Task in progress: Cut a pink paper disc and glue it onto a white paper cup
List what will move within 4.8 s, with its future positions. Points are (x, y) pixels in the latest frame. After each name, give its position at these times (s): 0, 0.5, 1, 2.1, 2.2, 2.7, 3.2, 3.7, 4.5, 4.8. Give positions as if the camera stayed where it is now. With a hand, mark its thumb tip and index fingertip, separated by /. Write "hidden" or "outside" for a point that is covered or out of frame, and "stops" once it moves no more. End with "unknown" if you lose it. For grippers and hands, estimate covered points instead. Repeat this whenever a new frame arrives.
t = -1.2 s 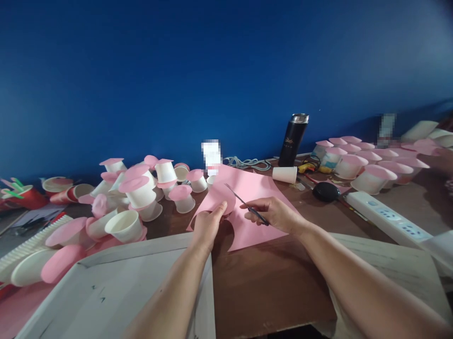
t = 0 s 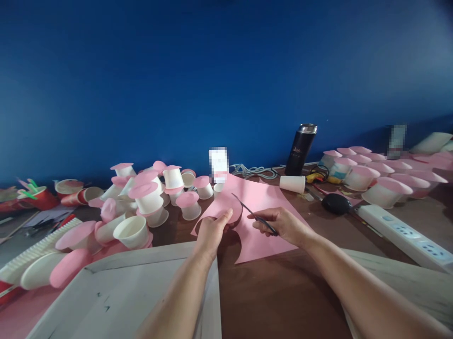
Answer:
left hand: (232, 211)/(229, 228) (232, 210)/(226, 229) (230, 210)/(229, 221) (234, 214)/(230, 225) (234, 214)/(230, 224) (232, 212)/(231, 219) (227, 210)/(224, 220) (233, 210)/(229, 213) stops

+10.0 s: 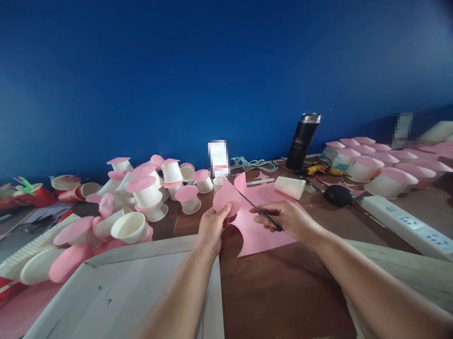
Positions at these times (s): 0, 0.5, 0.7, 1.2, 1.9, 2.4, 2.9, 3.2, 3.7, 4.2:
right hand: (254, 217)/(253, 219) (251, 218)/(246, 214) (249, 221)/(244, 215) (253, 218)/(247, 214) stops

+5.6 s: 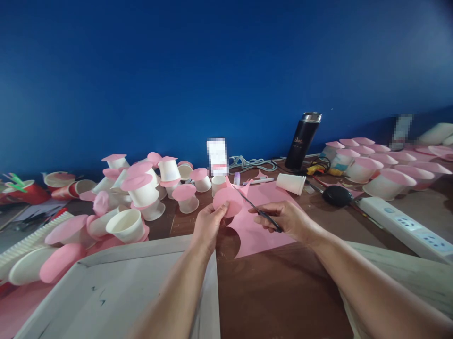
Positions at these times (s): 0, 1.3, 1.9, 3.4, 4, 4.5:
pink paper disc: (227, 202) (225, 201) (225, 199) (228, 202) (228, 202) (219, 198)
left hand: (231, 203)/(226, 214) (225, 200)/(224, 208) (228, 201)/(226, 201) (231, 203)/(228, 209) (230, 202)/(229, 206) (221, 197)/(221, 195)

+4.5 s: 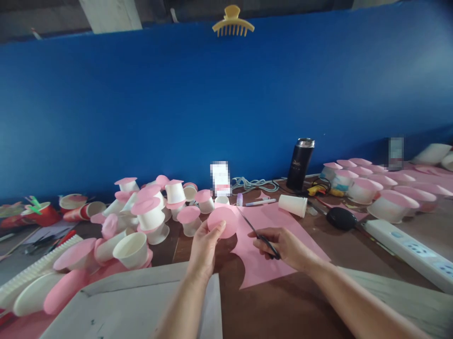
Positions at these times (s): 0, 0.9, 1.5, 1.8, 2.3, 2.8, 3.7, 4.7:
left hand: (224, 221)/(224, 218) (227, 224)/(225, 226) (229, 224)/(228, 227) (229, 224)/(229, 227) (230, 225)/(229, 227) (230, 226)/(229, 229) (229, 226)/(227, 228) (223, 223)/(222, 223)
right hand: (252, 240)/(248, 239) (253, 251)/(246, 240) (253, 248)/(246, 240) stops

